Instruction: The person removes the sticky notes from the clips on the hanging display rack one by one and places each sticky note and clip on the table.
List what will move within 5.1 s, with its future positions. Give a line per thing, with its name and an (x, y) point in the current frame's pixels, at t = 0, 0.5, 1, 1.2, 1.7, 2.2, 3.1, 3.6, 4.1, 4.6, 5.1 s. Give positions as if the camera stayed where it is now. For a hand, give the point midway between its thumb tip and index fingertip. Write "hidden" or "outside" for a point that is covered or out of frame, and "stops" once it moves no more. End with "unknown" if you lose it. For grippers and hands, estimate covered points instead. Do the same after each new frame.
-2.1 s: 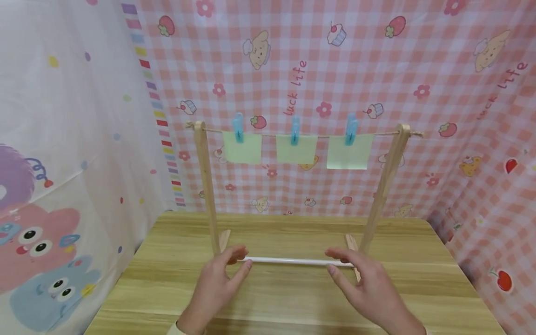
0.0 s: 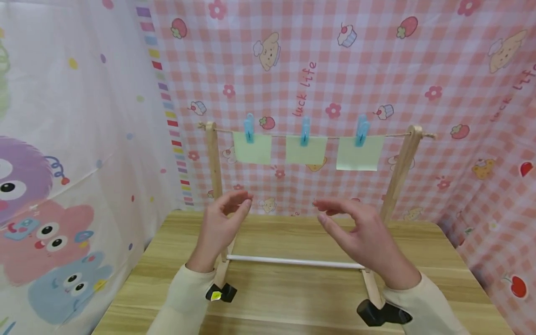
left hand: (250, 197) (250, 184) (249, 180) (249, 179) (247, 171) (243, 166) (240, 160) stops
right hand: (314, 209) (299, 197) (290, 188) (288, 185) (282, 174) (272, 163) (259, 138) (253, 123) (250, 120) stops

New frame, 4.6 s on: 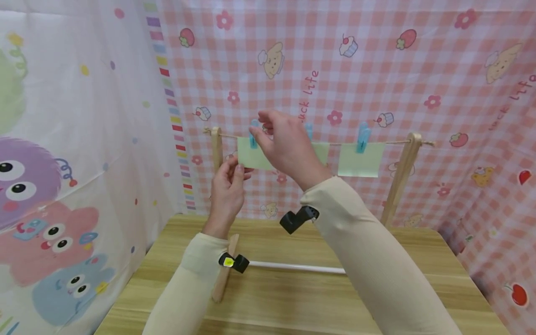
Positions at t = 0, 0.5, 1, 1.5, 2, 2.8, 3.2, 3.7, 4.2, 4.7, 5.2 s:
light green sticky note: (254, 154) (254, 154) (254, 153) (254, 153) (254, 154) (253, 157) (254, 163) (252, 171) (247, 183) (246, 202) (249, 223)
blue plastic clothespin: (254, 134) (254, 136) (254, 135) (253, 135) (254, 132) (254, 127) (255, 125) (254, 136) (264, 159) (285, 178) (298, 202)
left hand: (243, 160) (244, 161) (241, 162) (241, 162) (241, 162) (240, 167) (241, 172) (238, 181) (234, 194) (233, 210) (237, 230)
right hand: (254, 124) (252, 124) (252, 123) (250, 123) (251, 119) (253, 114) (255, 113) (256, 126) (266, 152) (286, 172) (297, 197)

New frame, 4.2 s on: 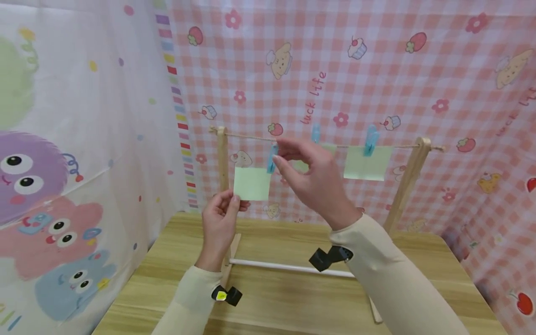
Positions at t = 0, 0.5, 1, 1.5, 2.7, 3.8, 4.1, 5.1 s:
light green sticky note: (252, 183) (250, 202) (253, 223) (249, 245) (246, 301) (245, 322) stops
blue plastic clothespin: (272, 159) (291, 180) (304, 204) (317, 225) (343, 274) (348, 322) stops
left hand: (239, 193) (237, 210) (240, 229) (235, 249) (232, 299) (228, 314) (227, 309) (243, 265)
right hand: (273, 152) (292, 173) (303, 198) (315, 221) (342, 267) (349, 295) (349, 295) (350, 271)

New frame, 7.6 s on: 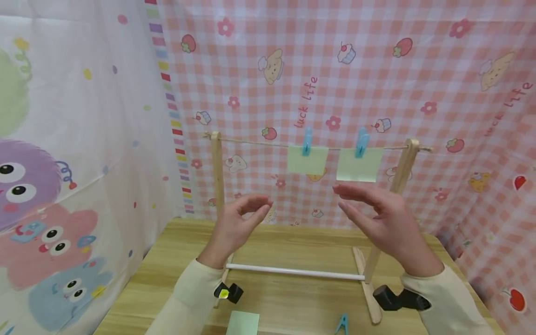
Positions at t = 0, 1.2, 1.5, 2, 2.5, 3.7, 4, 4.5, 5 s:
left hand: (270, 203) (277, 178) (278, 170) (282, 164) (285, 163) (290, 163) (291, 162) (291, 163) (288, 167)
right hand: (334, 196) (327, 162) (323, 151) (316, 139) (308, 134) (304, 134) (305, 132) (307, 126) (311, 125)

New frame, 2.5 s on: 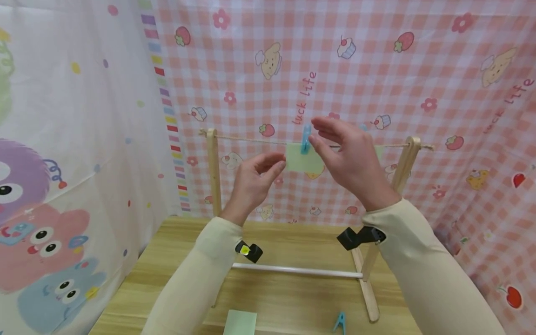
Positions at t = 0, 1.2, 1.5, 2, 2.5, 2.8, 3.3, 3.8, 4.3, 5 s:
light green sticky note: (304, 158) (305, 159) (305, 158) (306, 158) (303, 162) (296, 166) (286, 179) (279, 195) (273, 209) (261, 233)
blue plastic clothespin: (306, 140) (306, 142) (307, 138) (309, 133) (312, 132) (314, 136) (319, 152) (330, 171) (336, 189) (350, 216)
left hand: (283, 161) (288, 161) (289, 160) (289, 161) (286, 165) (279, 170) (272, 183) (264, 198) (258, 211) (250, 234)
right hand: (307, 132) (303, 132) (303, 130) (306, 123) (310, 122) (314, 126) (320, 147) (331, 167) (339, 186) (350, 210)

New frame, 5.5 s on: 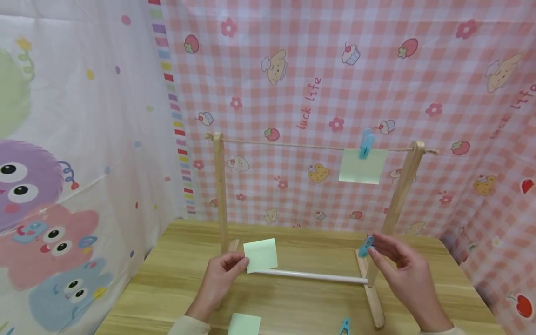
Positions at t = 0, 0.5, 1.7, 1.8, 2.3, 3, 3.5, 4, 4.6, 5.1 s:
light green sticky note: (260, 255) (251, 269) (237, 309) (236, 308) (243, 313) stops
blue plastic clothespin: (366, 247) (370, 277) (366, 311) (365, 311) (362, 329) stops
left hand: (248, 255) (240, 268) (230, 285) (228, 283) (229, 279) (243, 259) (258, 240) (280, 225) (296, 215) (302, 205)
right hand: (365, 240) (367, 267) (362, 296) (362, 296) (361, 296) (365, 273) (365, 255) (368, 238) (373, 215) (372, 200)

